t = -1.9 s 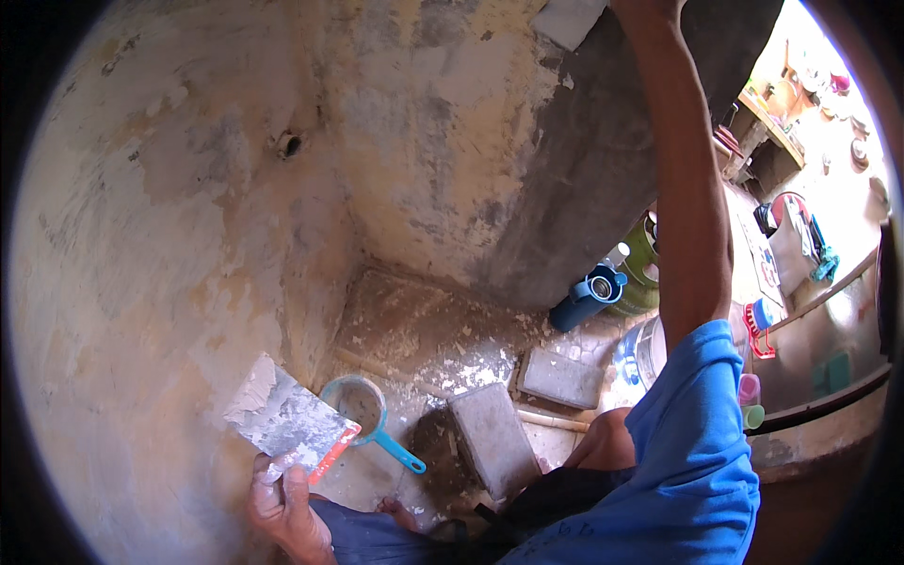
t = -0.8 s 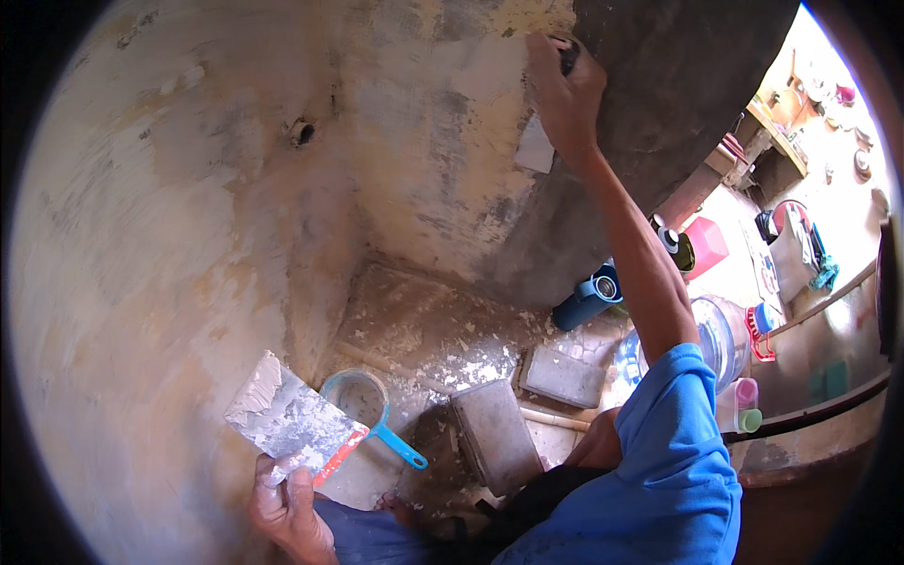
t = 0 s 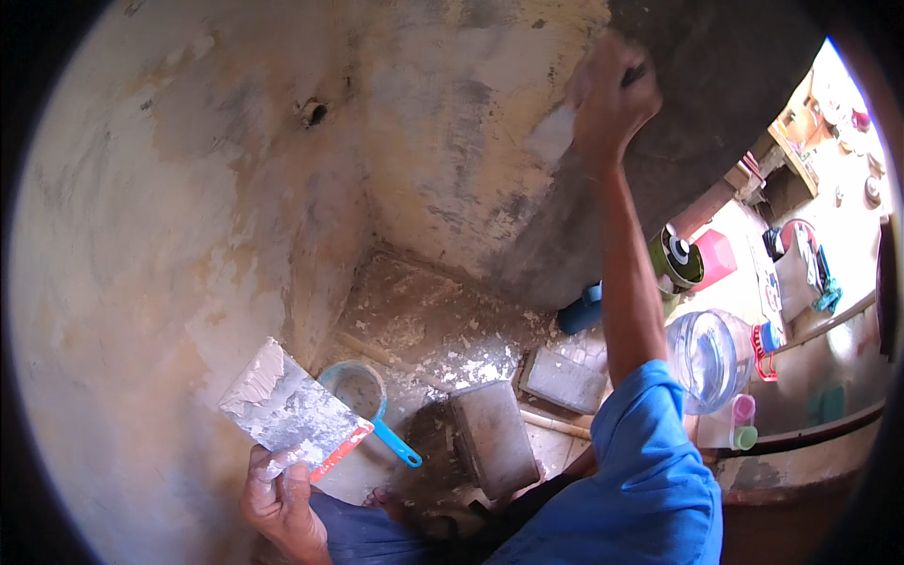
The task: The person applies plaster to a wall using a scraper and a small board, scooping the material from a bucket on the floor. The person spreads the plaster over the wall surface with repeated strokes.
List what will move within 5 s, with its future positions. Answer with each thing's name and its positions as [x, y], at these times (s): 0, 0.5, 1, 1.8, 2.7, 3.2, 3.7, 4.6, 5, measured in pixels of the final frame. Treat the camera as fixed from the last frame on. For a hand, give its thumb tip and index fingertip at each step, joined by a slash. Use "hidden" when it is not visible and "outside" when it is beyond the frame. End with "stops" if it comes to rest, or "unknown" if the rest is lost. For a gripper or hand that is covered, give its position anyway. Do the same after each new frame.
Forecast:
square metal scraper with orange edge: [295, 411] [276, 407] [276, 403] [281, 395] [284, 405] [282, 400] [297, 390] [363, 331] [358, 328]
putty knife with dark handle: [562, 124] [571, 133] [582, 121] [597, 106] [542, 113] [586, 124] [540, 201] [281, 348] [277, 335]
left hand: [297, 467]/[293, 456] [274, 462]/[272, 450] [281, 456]/[278, 446] [277, 452]/[274, 440] [285, 456]/[283, 445] [283, 455]/[281, 442] [300, 441]/[294, 427] [324, 404]/[353, 365] [321, 385]/[345, 363]
right hand: [610, 44]/[597, 58] [651, 74]/[634, 95] [639, 105]/[636, 101] [689, 78]/[664, 85] [578, 84]/[577, 78] [614, 84]/[613, 75] [523, 179]/[529, 180] [374, 447]/[354, 452] [434, 363]/[422, 327]

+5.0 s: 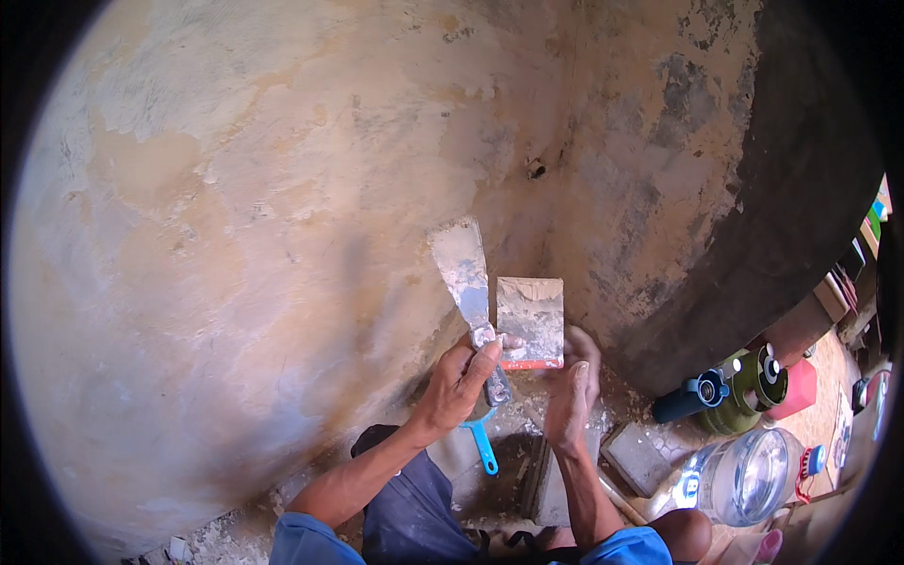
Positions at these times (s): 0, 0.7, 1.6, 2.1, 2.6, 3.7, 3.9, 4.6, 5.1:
square metal scraper with orange edge: [530, 323] [653, 284] [544, 333] [535, 370] [721, 306] [720, 252] [715, 212] [702, 268] [690, 274]
putty knife with dark handle: [473, 304] [492, 319] [468, 358] [465, 348] [430, 422] [452, 495] stops
left hand: [495, 346]/[507, 346] [472, 367]/[464, 361] [443, 380]/[436, 373] [441, 371]/[435, 356] [434, 431]/[425, 418] [447, 512]/[446, 501] stops
right hand: [570, 367]/[568, 344] [653, 314]/[643, 315] [567, 360]/[555, 332] [554, 378]/[546, 380] [722, 326]/[728, 298] [727, 286]/[707, 239] [717, 242]/[702, 199] [704, 298]/[682, 256] [689, 311]/[672, 264]

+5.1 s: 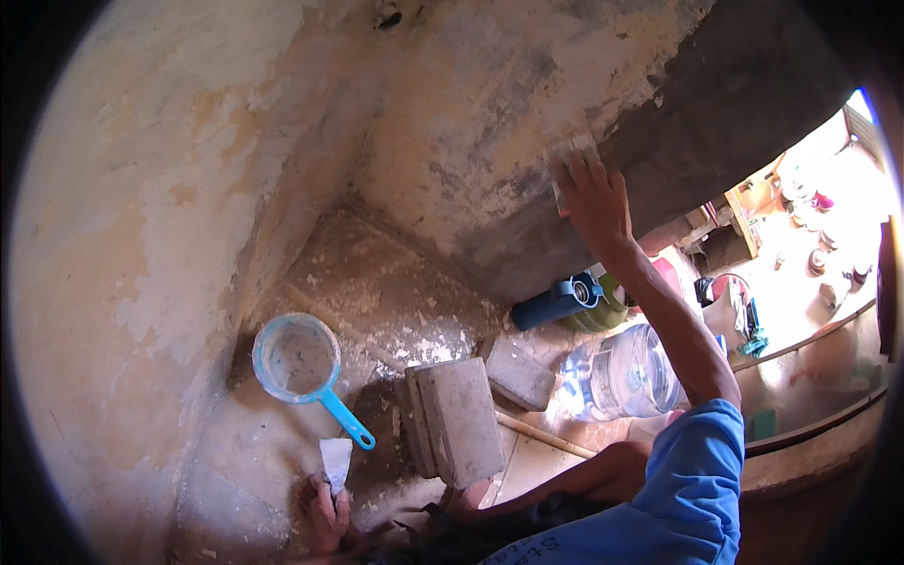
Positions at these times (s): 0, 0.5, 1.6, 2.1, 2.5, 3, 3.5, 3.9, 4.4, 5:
square metal scraper with orange edge: [572, 167] [647, 132] [384, 418] [342, 449] [343, 451] [346, 445] [356, 343] [386, 322] [533, 282] [580, 316]
putty knife with dark handle: [336, 475] [332, 482] [268, 384] [292, 374] [309, 367] [275, 365] [283, 372] [272, 393] [337, 464] [325, 485]
blue plastic dipper of plaster: [297, 357] [297, 357] [297, 357] [316, 356] [311, 351] [306, 349] [301, 354] stops
left hand: [335, 499]/[329, 489] [337, 505]/[333, 498] [262, 415]/[252, 395] [296, 362]/[296, 359] [293, 371]/[292, 358] [258, 387]/[249, 366] [264, 407]/[257, 390] [271, 420]/[256, 407] [337, 489]/[317, 480] [330, 510]/[317, 498]
right hand: [567, 208]/[553, 153] [640, 163]/[631, 116] [385, 407]/[381, 408] [352, 451]/[345, 434] [352, 447]/[350, 436] [361, 441]/[358, 424] [369, 345]/[357, 342] [410, 328]/[384, 316] [571, 280]/[534, 269] [651, 319]/[557, 300]

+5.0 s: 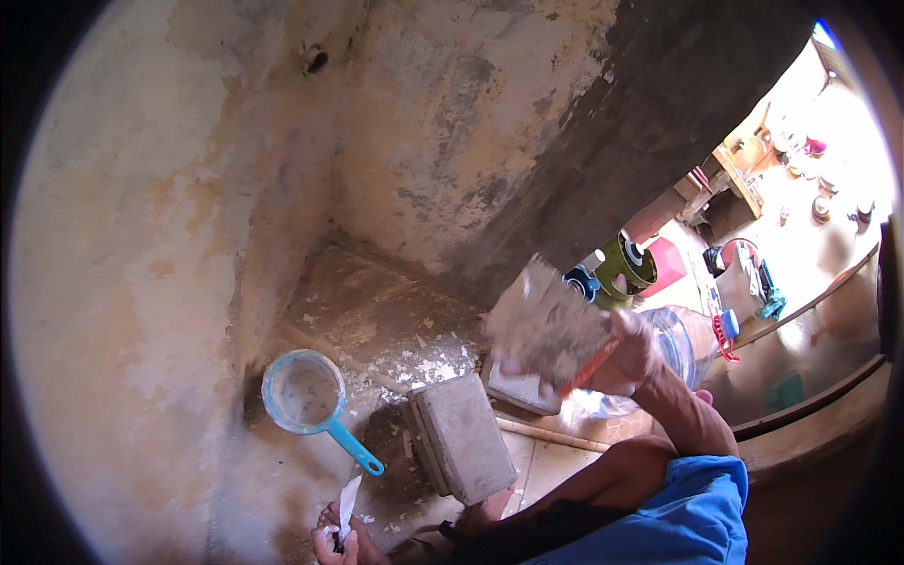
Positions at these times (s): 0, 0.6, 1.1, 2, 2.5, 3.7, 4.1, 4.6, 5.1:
square metal scraper with orange edge: [551, 325] [626, 132] [608, 89] [628, 90] [590, 117] [607, 107] [585, 107] [608, 106] [615, 109]
right hand: [628, 317]/[528, 310] [610, 179]/[628, 110] [619, 124]/[605, 83] [621, 117]/[627, 75] [607, 149]/[587, 98] [606, 128]/[602, 86] [580, 122]/[580, 82] [591, 133]/[602, 89] [587, 132]/[614, 93]

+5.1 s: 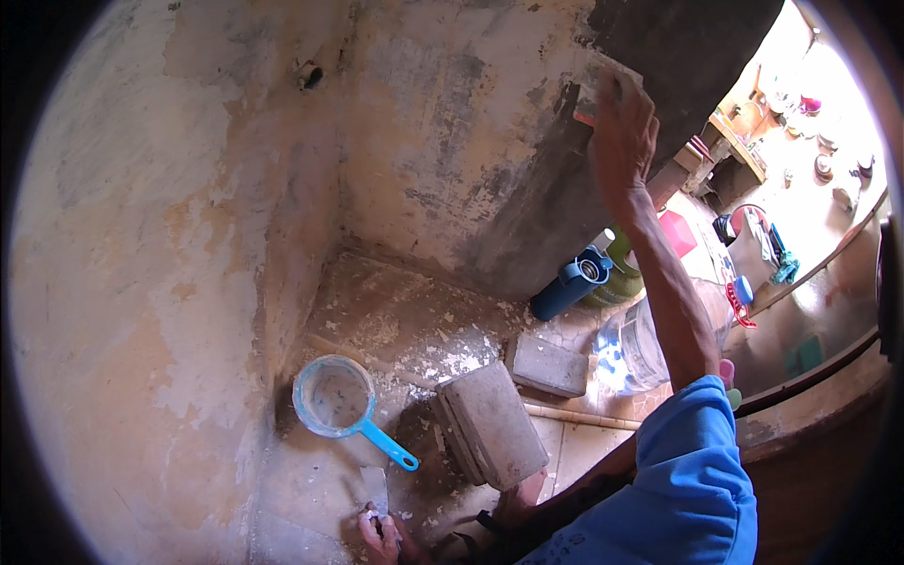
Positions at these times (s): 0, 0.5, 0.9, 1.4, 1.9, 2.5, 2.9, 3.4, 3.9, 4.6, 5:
square metal scraper with orange edge: [606, 90] [601, 85] [559, 99] [572, 126] [519, 125] [545, 96] [517, 138] [607, 64] [647, 96] [603, 36] [446, 343]
putty knife with dark handle: [376, 501] [375, 501] [375, 502] [376, 501] [372, 501] [374, 501] [373, 501] [372, 505] [371, 506] [372, 505] [319, 466]
left hand: [386, 521]/[378, 520] [387, 520]/[376, 516] [386, 521]/[374, 515] [386, 523]/[377, 516] [386, 525]/[382, 516] [382, 519]/[377, 518] [386, 522]/[379, 516] [386, 520]/[375, 515] [388, 522]/[377, 516] [393, 526]/[377, 515] [325, 501]/[312, 492]
right hand: [582, 116]/[603, 75] [574, 114]/[593, 69] [535, 120]/[553, 76] [554, 149]/[577, 104] [525, 134]/[523, 95] [534, 114]/[539, 74] [503, 147]/[510, 102] [621, 103]/[585, 55] [655, 116]/[637, 66] [614, 60]/[589, 18] [460, 346]/[467, 346]

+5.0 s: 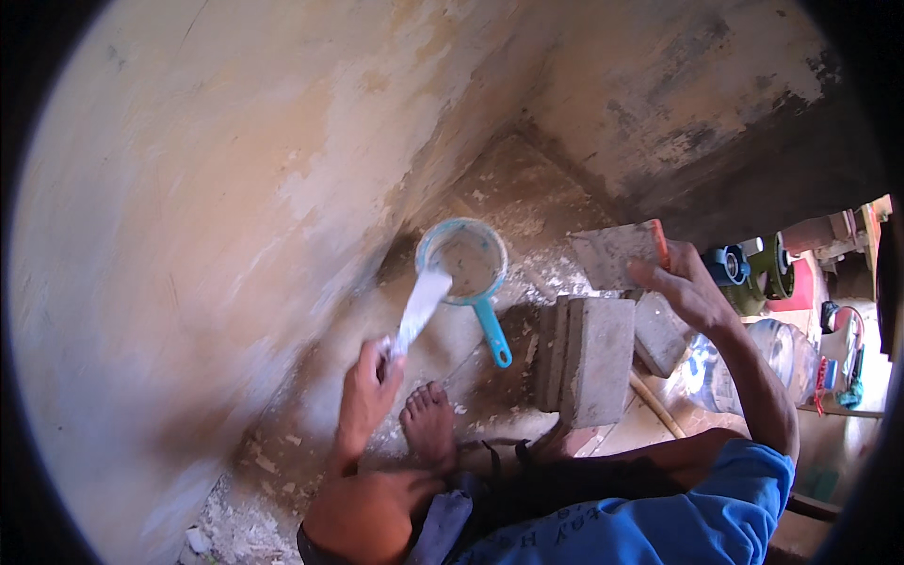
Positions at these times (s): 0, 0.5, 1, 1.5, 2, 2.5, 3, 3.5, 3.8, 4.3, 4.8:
square metal scraper with orange edge: [619, 254] [501, 354] [528, 283] [430, 319] [450, 358] [436, 353] [401, 327] [427, 198] [436, 172] [447, 173] [435, 174]
putty knife with dark handle: [411, 325] [423, 255] [451, 307] [447, 286] [550, 294] [530, 338] [508, 294] [491, 269] [498, 298] [529, 315] [564, 322]
blue plastic dipper of plaster: [462, 261] [462, 261] [462, 261] [462, 261] [462, 261] [448, 271] [439, 297] [453, 301] [455, 303] [463, 299] [462, 299]
left hand: [399, 363]/[389, 349] [395, 285]/[395, 266] [453, 331]/[438, 311] [433, 342]/[444, 339] [448, 370]/[463, 356] [427, 366]/[437, 362] [379, 339]/[378, 325] [424, 232]/[424, 236] [439, 203]/[442, 212] [447, 203]/[448, 202] [438, 205]/[440, 201]
right hand: [635, 262]/[633, 267] [518, 362]/[509, 350] [544, 307]/[534, 300] [500, 311]/[475, 323] [534, 298]/[526, 310] [528, 364]/[529, 360] [546, 310]/[545, 295] [523, 275]/[520, 263] [546, 298]/[544, 287] [581, 335]/[587, 329] [609, 331]/[589, 356]

